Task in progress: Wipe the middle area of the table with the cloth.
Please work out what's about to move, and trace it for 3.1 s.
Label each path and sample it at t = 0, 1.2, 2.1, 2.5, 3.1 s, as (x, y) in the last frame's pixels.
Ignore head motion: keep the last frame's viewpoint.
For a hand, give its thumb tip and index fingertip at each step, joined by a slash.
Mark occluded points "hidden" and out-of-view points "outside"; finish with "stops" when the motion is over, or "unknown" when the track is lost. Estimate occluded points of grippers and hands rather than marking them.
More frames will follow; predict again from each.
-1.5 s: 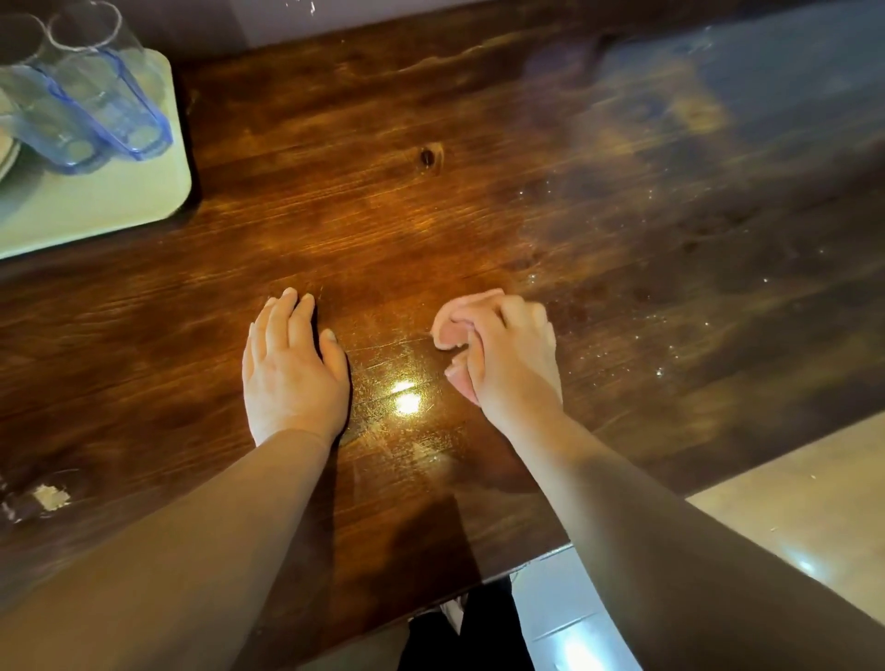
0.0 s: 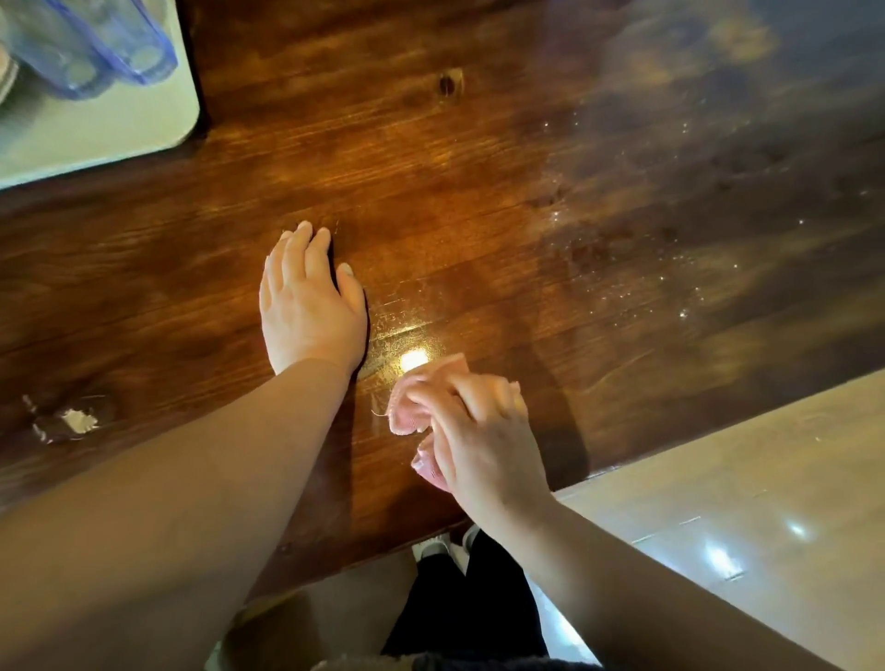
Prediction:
pink cloth: (429, 412) (480, 431) (528, 396) (532, 406) (510, 389)
right hand: (434, 437)/(418, 400) (488, 441)/(468, 417) (535, 390)/(514, 381) (542, 408)/(519, 389) (522, 392)/(506, 373)

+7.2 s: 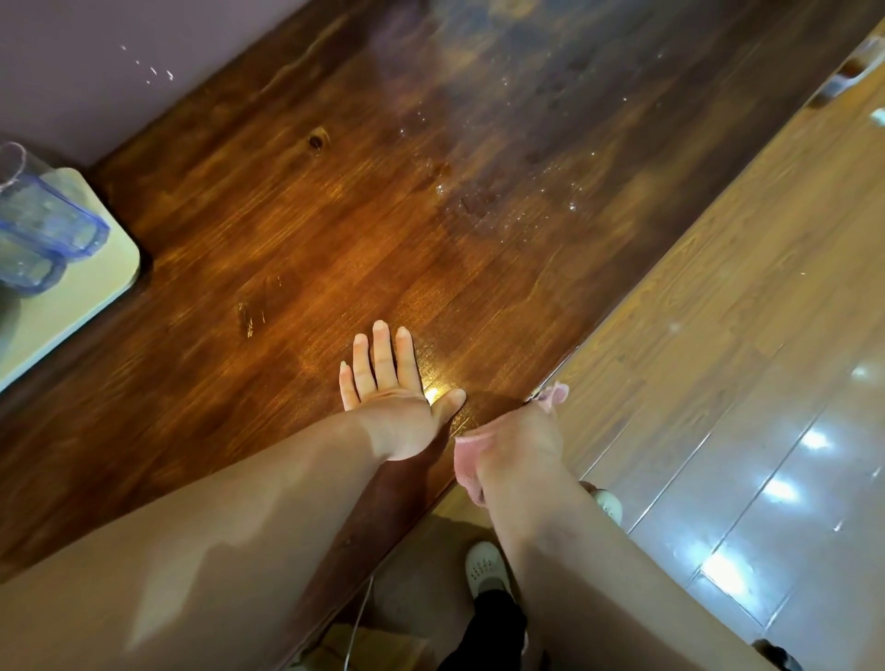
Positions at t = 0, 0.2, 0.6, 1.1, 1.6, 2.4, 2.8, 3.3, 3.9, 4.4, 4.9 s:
pink cloth: hidden (517, 378) (482, 325) (476, 333) (504, 298) (484, 259) (458, 250) (441, 256) (406, 172) (392, 170) (372, 188)

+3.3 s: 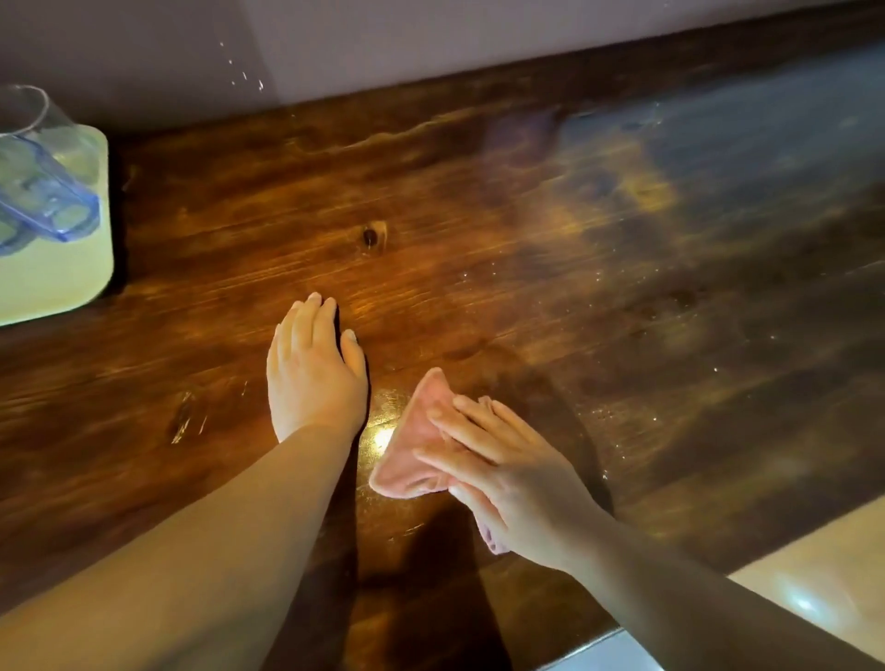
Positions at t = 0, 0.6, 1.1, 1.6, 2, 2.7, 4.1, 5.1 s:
pink cloth: (436, 454) (446, 332) (432, 322) (401, 330) (396, 311) (384, 254) (395, 188) (372, 145)
left hand: (343, 329)/(323, 298) (343, 331)/(321, 298) (343, 329)/(322, 294) (342, 329)/(323, 297) (343, 333)/(322, 298) (345, 336)/(324, 300) (345, 236)/(327, 207) (346, 239)/(327, 210)
right hand: (454, 476)/(427, 440) (440, 350)/(431, 303) (433, 344)/(412, 302) (412, 361)/(376, 321) (407, 337)/(376, 299) (386, 281)/(362, 241) (395, 200)/(380, 173) (367, 159)/(351, 131)

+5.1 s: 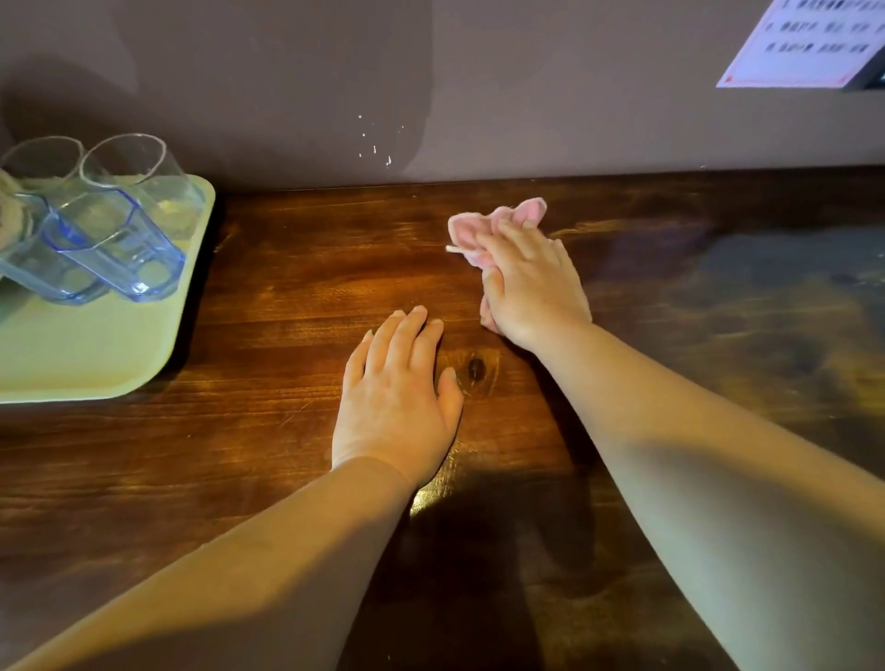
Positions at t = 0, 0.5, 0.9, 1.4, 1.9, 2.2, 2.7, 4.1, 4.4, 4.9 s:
pink cloth: (498, 246) (492, 237) (519, 222) (589, 200) (596, 203) (625, 198) (608, 219) (609, 290) (591, 319) (610, 320)
right hand: (489, 262)/(477, 226) (488, 245)/(468, 210) (523, 228)/(506, 195) (587, 208)/(586, 174) (582, 213)/(578, 180) (615, 205)/(621, 173) (602, 229)/(597, 194) (613, 299)/(601, 257) (593, 332)/(575, 285) (614, 334)/(605, 287)

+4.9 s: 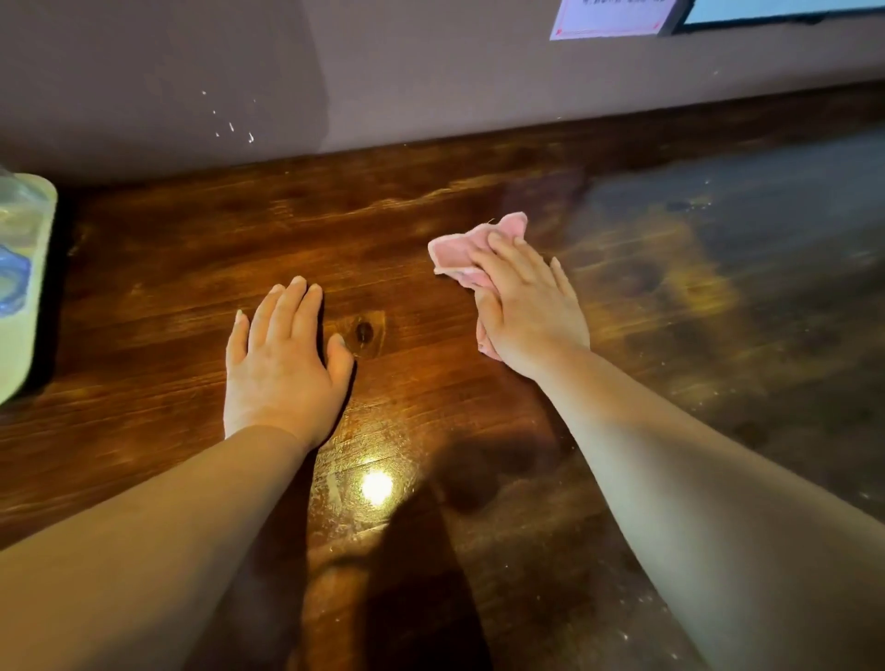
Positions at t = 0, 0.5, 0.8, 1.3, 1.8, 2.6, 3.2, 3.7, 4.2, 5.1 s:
pink cloth: (484, 268) (502, 278) (482, 296) (473, 311) (486, 383) (536, 410) (534, 446) (555, 429) (558, 503) (577, 569)
left hand: (335, 331)/(308, 284) (335, 329)/(309, 282) (335, 331)/(308, 284) (334, 329)/(308, 283) (333, 328)/(306, 280) (334, 327)/(307, 280) (335, 327)/(307, 280) (337, 331)/(308, 283) (446, 492)/(431, 429) (448, 488)/(431, 426)
right hand: (487, 280)/(476, 239) (491, 296)/(498, 246) (483, 312)/(478, 265) (465, 331)/(470, 278) (484, 408)/(478, 349) (532, 440)/(529, 375) (551, 475)/(525, 414) (560, 458)/(544, 397) (560, 545)/(548, 458) (596, 625)/(567, 534)

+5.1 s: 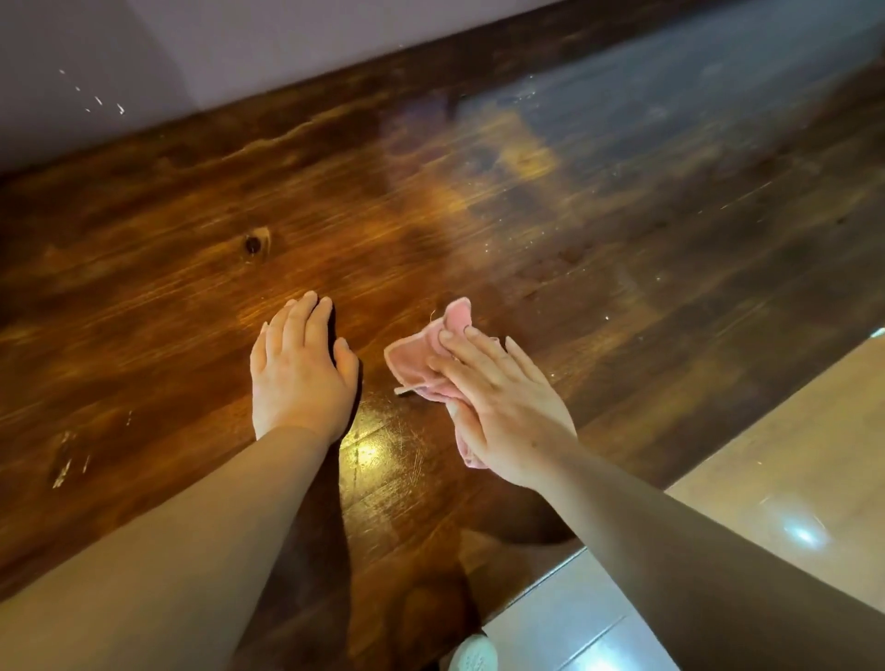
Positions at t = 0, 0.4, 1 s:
pink cloth: (441, 368) (453, 383) (499, 338)
right hand: (453, 395)/(436, 352) (475, 414)/(452, 372) (501, 368)/(501, 316)

